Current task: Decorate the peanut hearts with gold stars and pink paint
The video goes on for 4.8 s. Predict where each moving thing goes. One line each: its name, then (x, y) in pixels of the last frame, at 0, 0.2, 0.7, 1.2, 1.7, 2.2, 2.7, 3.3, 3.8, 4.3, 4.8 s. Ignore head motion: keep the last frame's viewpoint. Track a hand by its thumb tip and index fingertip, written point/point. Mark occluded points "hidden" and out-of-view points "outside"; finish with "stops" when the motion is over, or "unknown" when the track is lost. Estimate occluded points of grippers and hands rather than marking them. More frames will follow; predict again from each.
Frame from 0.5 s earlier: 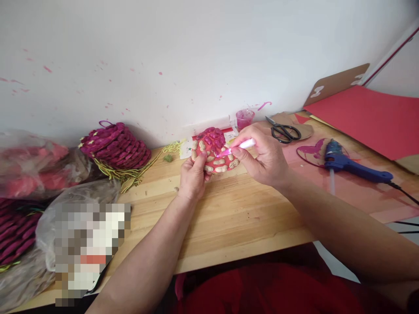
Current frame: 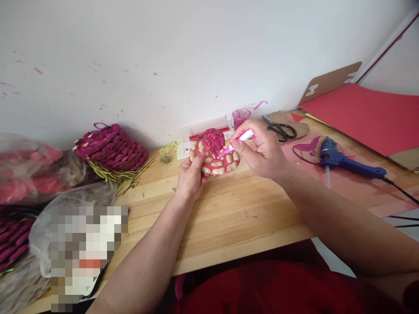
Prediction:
red peanut-covered heart: (216, 154) (216, 155) (216, 156) (217, 156) (220, 159) (221, 160) (222, 160) (223, 159) (217, 156) (216, 154) (205, 147)
white and pink paintbrush: (236, 144) (240, 140) (237, 141) (238, 143) (240, 141) (242, 142) (243, 140) (245, 138) (234, 148) (240, 139) (241, 134)
right hand: (231, 140)/(236, 143) (233, 139)/(238, 140) (232, 140)/(237, 142) (232, 142)/(236, 142) (234, 138)/(239, 139) (237, 136)/(241, 138) (239, 134)/(243, 135) (240, 134)/(245, 136) (228, 145)/(234, 147) (236, 135)/(239, 138) (238, 130)/(241, 132)

